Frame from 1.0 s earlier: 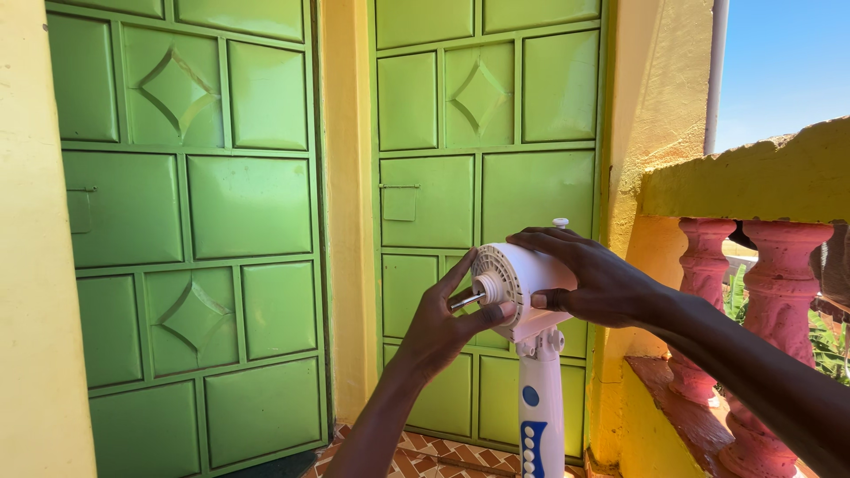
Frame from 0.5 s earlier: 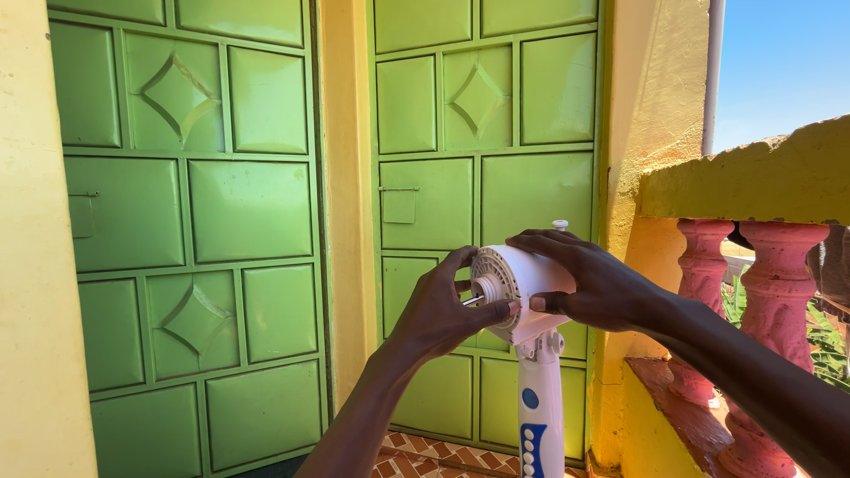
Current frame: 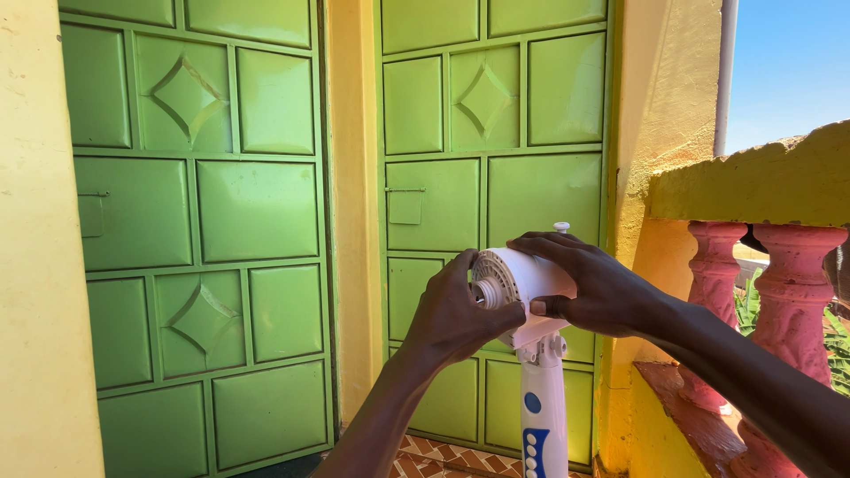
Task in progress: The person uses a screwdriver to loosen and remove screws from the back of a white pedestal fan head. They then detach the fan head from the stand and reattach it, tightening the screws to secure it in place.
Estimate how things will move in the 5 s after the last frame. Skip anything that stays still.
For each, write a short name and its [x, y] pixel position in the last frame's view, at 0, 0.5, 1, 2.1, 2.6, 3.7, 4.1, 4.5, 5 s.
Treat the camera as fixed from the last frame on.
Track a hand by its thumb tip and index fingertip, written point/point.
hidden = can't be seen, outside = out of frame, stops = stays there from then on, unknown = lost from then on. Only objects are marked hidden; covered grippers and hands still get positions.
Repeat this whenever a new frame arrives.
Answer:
white pedestal fan motor head: [527, 289] [530, 290] [528, 290] [524, 286] [534, 286] [535, 299] [522, 244] [508, 209] [521, 206]
left hand: [522, 309]/[490, 268] [543, 308]/[501, 278] [540, 312]/[479, 261] [539, 330]/[485, 242] [539, 324]/[498, 246] [525, 303]/[508, 265] [491, 236]/[487, 228] [515, 186]/[482, 226] [526, 191]/[497, 238]
right hand: [533, 309]/[512, 239] [538, 309]/[514, 241] [526, 311]/[508, 234] [521, 308]/[510, 240] [535, 310]/[527, 242] [526, 270]/[521, 263] [515, 236]/[512, 225] [502, 203]/[503, 202] [509, 185]/[519, 202]

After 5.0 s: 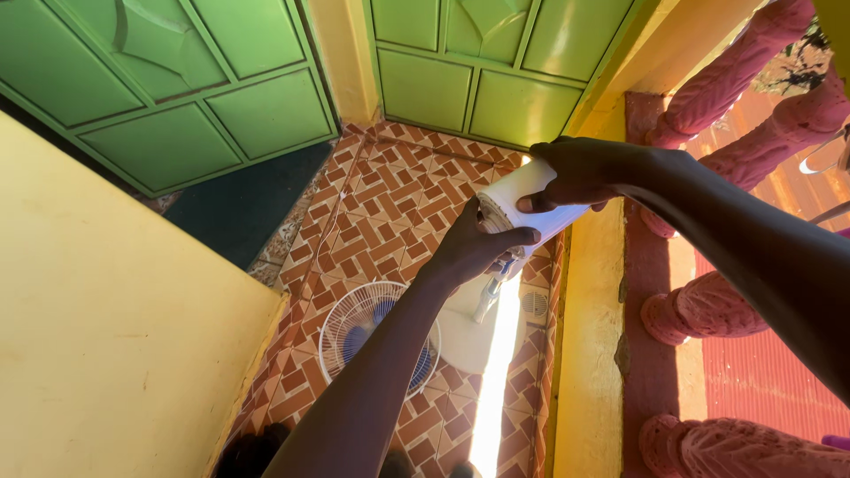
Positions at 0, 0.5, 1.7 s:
white pedestal fan motor head: [531, 207] [542, 224] [536, 233]
left hand: [536, 237]/[505, 203] [532, 245]/[506, 220] [532, 226]/[507, 222]
right hand: [525, 209]/[535, 166] [534, 232]/[538, 186] [547, 240]/[538, 198]

